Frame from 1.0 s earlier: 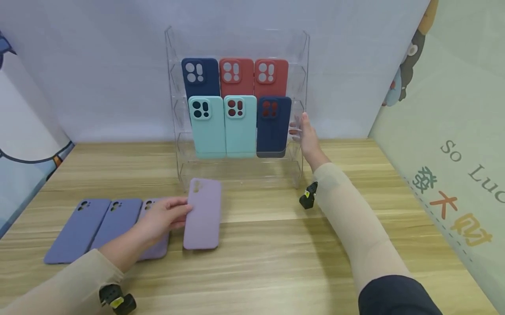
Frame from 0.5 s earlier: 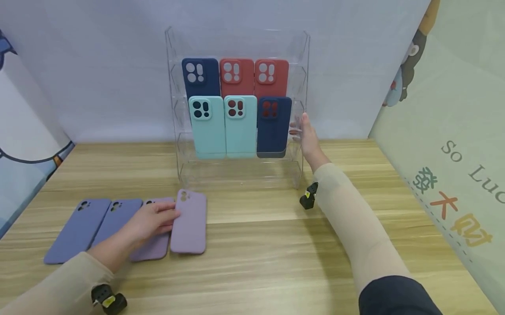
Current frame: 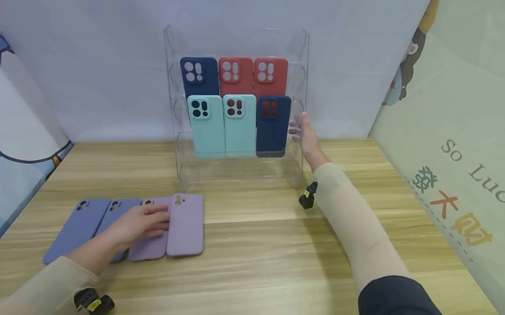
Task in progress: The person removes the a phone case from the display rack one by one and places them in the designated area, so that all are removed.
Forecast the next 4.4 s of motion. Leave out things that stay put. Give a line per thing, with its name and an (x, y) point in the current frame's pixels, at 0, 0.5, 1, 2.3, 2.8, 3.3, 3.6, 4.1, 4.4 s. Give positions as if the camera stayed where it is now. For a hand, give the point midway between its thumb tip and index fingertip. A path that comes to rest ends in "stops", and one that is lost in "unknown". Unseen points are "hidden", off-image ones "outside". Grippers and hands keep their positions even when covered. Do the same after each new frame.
mint green phone case: (208, 126) (208, 126) (208, 126) (201, 117) (203, 138) (207, 166) (211, 178) (215, 204) (219, 215)
left hand: (171, 207) (166, 187) (189, 145) (191, 118) (191, 135) (195, 158) (198, 169) (204, 190) (208, 197)

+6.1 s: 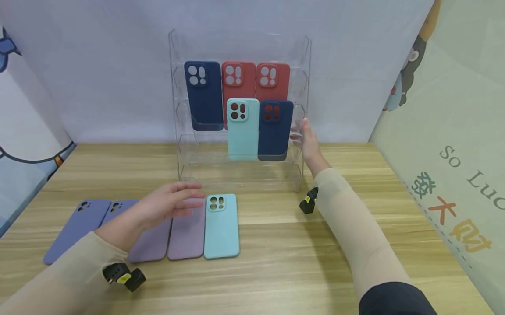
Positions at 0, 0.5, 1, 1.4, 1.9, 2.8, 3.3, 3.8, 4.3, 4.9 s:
mint green phone case: (243, 129) (243, 129) (243, 129) (243, 129) (245, 132) (225, 131) (227, 161) (233, 197) (243, 217) (253, 222)
left hand: (201, 186) (216, 165) (225, 134) (227, 125) (232, 130) (214, 135) (215, 161) (221, 188) (232, 204) (232, 203)

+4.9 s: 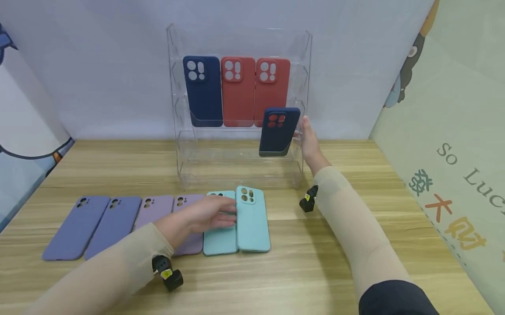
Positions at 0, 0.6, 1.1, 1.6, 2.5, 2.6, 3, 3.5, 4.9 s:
navy blue phone case: (279, 132) (279, 132) (279, 132) (279, 132) (269, 125) (269, 130) (267, 156) (276, 191) (283, 219)
left hand: (232, 199) (226, 186) (233, 187) (252, 136) (256, 132) (256, 136) (255, 158) (264, 188) (265, 205)

